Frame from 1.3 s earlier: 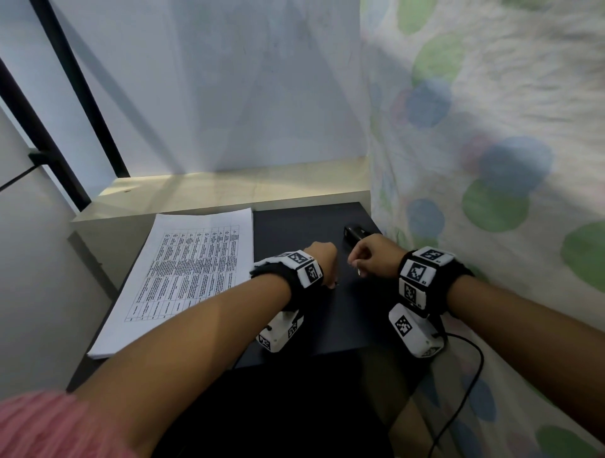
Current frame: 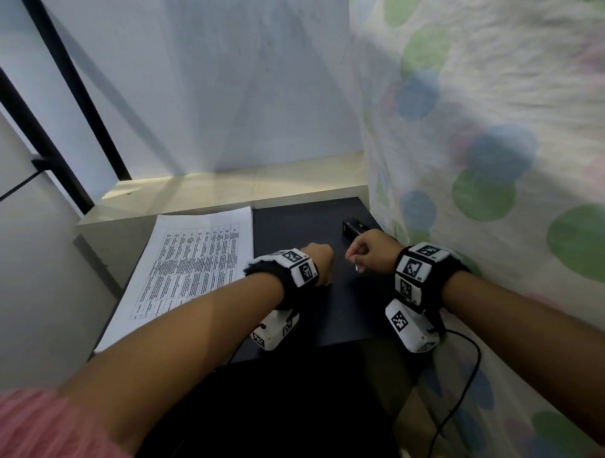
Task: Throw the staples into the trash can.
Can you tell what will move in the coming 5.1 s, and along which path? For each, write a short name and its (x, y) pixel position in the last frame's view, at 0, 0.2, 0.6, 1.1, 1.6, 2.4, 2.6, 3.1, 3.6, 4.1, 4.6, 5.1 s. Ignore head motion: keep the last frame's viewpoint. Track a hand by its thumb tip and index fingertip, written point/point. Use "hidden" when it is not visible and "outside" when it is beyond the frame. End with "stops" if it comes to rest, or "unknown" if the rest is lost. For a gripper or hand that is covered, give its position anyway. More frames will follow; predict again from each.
tiny loose metal staple: (331, 284) (331, 284) (331, 284) (331, 284) (331, 284) (331, 284) (331, 284) (337, 297) (337, 296) (337, 296) hidden hidden
left hand: (328, 280)/(323, 270) (330, 281)/(318, 266) (328, 279)/(323, 268) (335, 274)/(329, 264) (322, 273)/(315, 273) (330, 292)/(335, 287) (331, 292)/(336, 288) (331, 287)/(334, 292) (329, 287)/(332, 290) (334, 291)/(334, 285) (334, 283)/(332, 277) (330, 282)/(322, 278)

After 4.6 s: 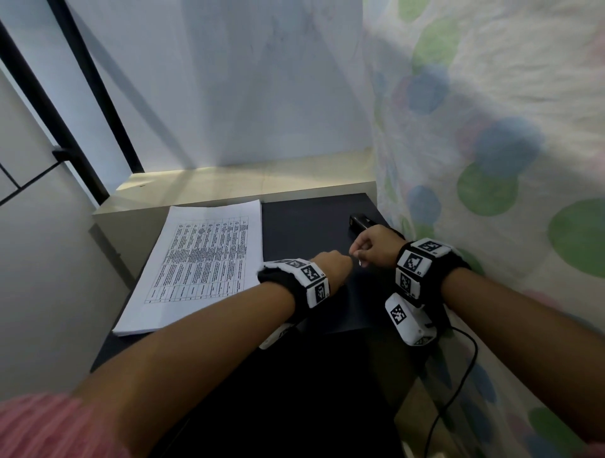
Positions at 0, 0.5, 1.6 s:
left hand: (340, 275)/(338, 269) (336, 273)/(328, 270) (102, 278)/(107, 284)
right hand: (354, 253)/(351, 256) (360, 252)/(359, 256) (175, 295)/(173, 304)

